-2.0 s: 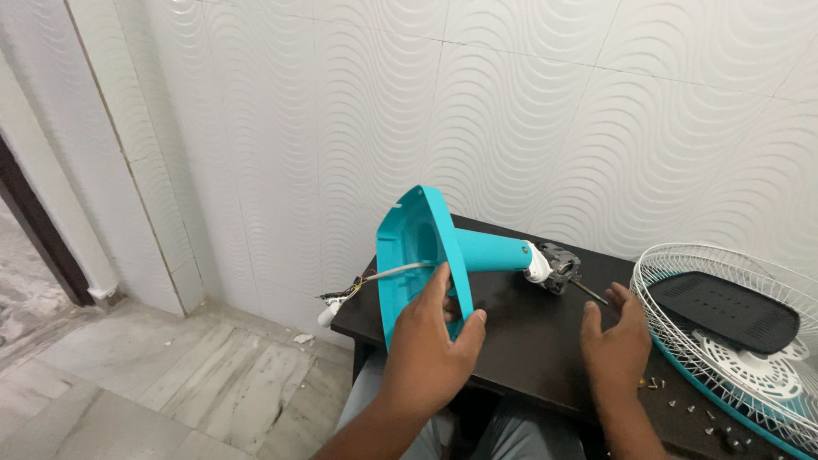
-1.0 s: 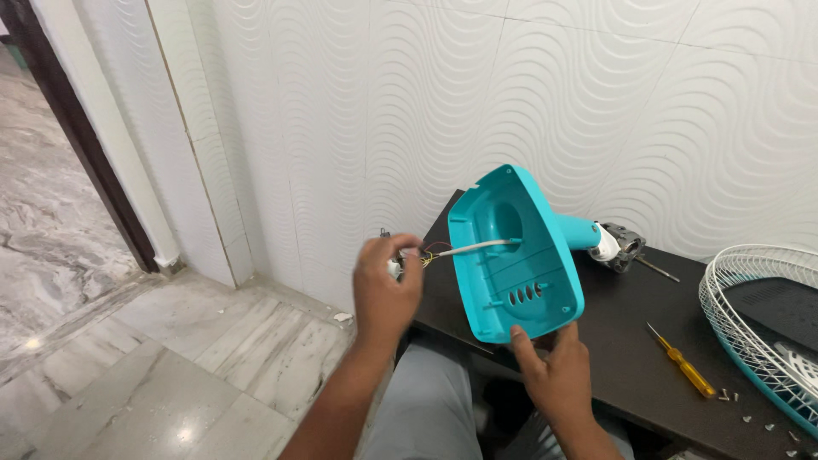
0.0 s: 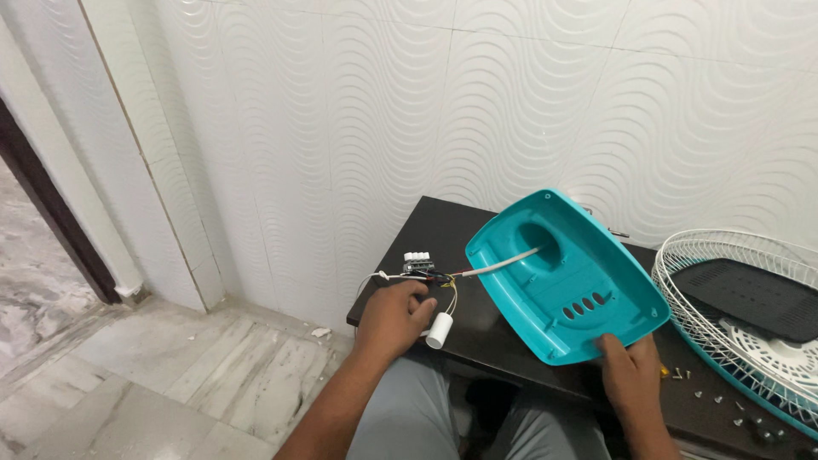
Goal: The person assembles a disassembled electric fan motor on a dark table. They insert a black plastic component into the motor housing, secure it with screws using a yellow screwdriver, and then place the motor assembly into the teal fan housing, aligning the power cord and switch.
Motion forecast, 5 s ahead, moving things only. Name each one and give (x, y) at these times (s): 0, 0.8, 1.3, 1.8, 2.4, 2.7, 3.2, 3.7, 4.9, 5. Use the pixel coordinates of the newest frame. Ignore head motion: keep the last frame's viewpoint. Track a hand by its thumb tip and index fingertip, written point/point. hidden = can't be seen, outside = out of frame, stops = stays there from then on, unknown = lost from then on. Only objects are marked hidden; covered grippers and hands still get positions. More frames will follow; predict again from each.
teal fan base with motor: (565, 276) (572, 287) (587, 278) (587, 278) (587, 278) (587, 278) (587, 278) (587, 278) (598, 301) (594, 299)
white cylindrical capacitor: (440, 330) (455, 345) (499, 312) (524, 286) (529, 267) (527, 264) (525, 268) (536, 265) (565, 264) (560, 269)
left hand: (431, 302)/(423, 292) (460, 365)/(464, 325) (502, 301)/(506, 300) (525, 261)/(521, 297) (511, 269)/(501, 264) (494, 284)/(491, 262) (509, 286)/(520, 251) (532, 284)/(530, 257) (557, 288)/(591, 269) (552, 291)/(583, 272)
right hand: (606, 340)/(601, 316) (600, 332)/(640, 313) (626, 342)/(689, 335) (531, 302)/(550, 279) (522, 281)/(557, 263) (518, 273)/(554, 269) (522, 279)/(542, 272) (604, 342)/(668, 356) (627, 348)/(662, 312) (624, 348)/(660, 312)

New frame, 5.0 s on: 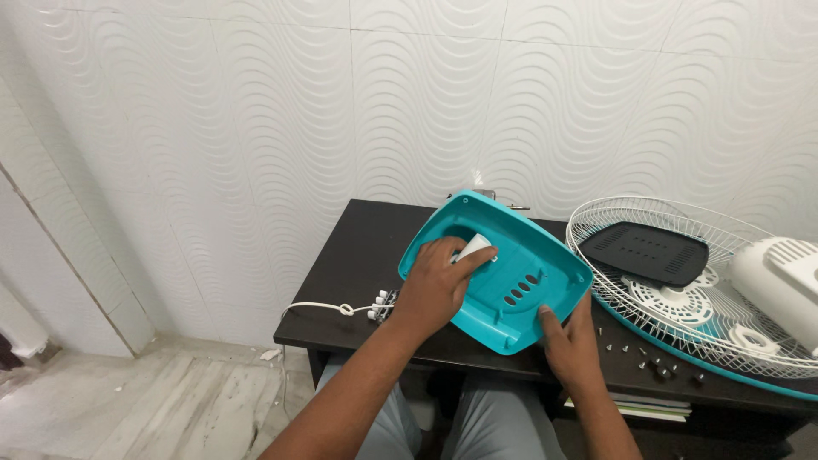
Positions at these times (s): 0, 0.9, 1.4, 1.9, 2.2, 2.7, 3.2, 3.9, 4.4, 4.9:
teal fan base with motor: (498, 271) (480, 264) (469, 265) (457, 262) stops
white cylindrical capacitor: (476, 248) (466, 242) (453, 244) (442, 244) (439, 242) (438, 246) (440, 249) stops
left hand: (471, 269)/(493, 247) (472, 262)/(479, 240) (459, 266)/(464, 242) (450, 265)/(453, 243) (447, 264)/(450, 242) (444, 265)/(447, 244) (447, 270)/(452, 247) (443, 266)/(426, 236) stops
right hand: (544, 310)/(569, 271) (523, 301)/(535, 277) (528, 300)/(552, 277) (666, 367)/(676, 367) (673, 377)/(684, 368) (627, 342)/(632, 335) (547, 306)/(554, 305) (458, 266)/(459, 261) stops

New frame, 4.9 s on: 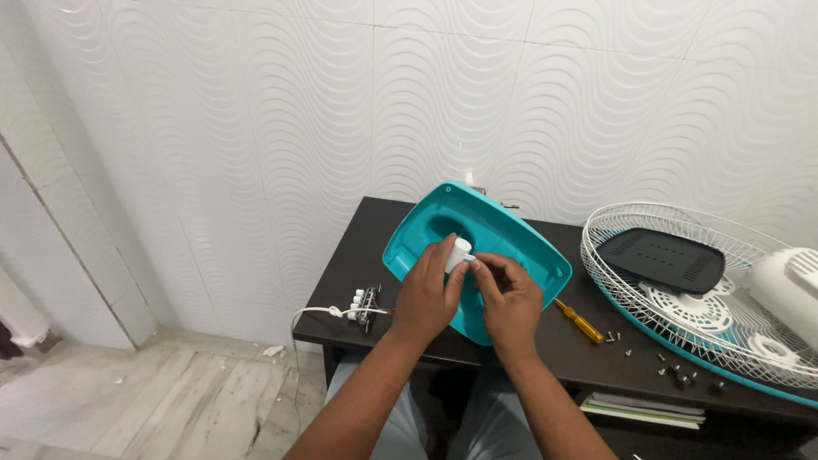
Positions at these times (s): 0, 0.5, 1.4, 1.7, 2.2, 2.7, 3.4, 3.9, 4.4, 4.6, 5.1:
teal fan base with motor: (478, 256) (488, 257) (494, 277) (498, 277) (498, 279) (496, 280) (495, 274) stops
white cylindrical capacitor: (458, 253) (458, 259) (465, 282) (463, 279) (466, 276) (463, 275) (465, 272) stops
small metal screw: (474, 259) (476, 261) (485, 288) (483, 284) (487, 279) (481, 278) (480, 273) stops
left hand: (466, 266)/(453, 237) (469, 206)/(459, 161) (451, 259)/(435, 232) (450, 256)/(437, 230) (474, 287)/(437, 232) stops
right hand: (476, 263)/(479, 256) (478, 266)/(481, 258) (484, 291)/(488, 287) (484, 286)/(488, 283) (486, 283)/(492, 277) (483, 284)/(485, 271) (485, 278)/(481, 264) (485, 280)/(484, 261) (484, 276)/(484, 265) (483, 274)/(483, 263) (484, 274)/(486, 259)

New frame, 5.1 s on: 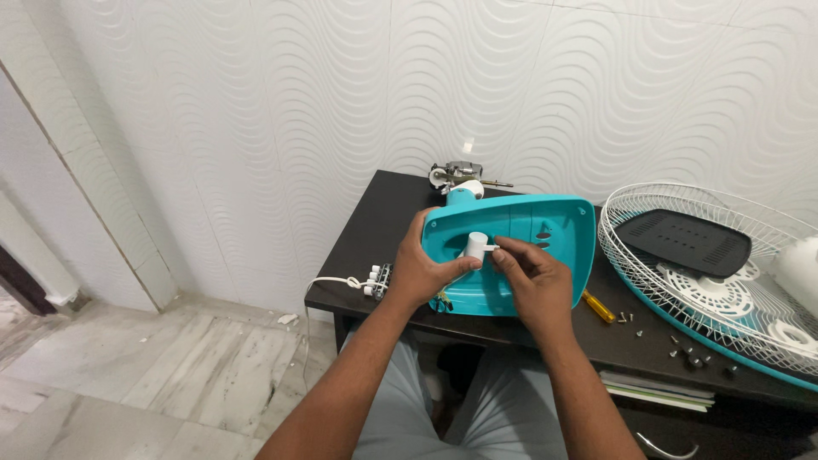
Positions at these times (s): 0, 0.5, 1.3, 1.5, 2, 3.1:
white cylindrical capacitor: (476, 247) (474, 248) (474, 247) (474, 247) (475, 244) (478, 275)
yellow screwdriver: (597, 305) (597, 305) (637, 272) (572, 292) (528, 284) (526, 281)
right hand: (496, 255)/(498, 240) (633, 275)/(636, 269) (626, 280)/(636, 278) (563, 292)/(580, 283) (521, 291)/(533, 277) (518, 288)/(530, 277)

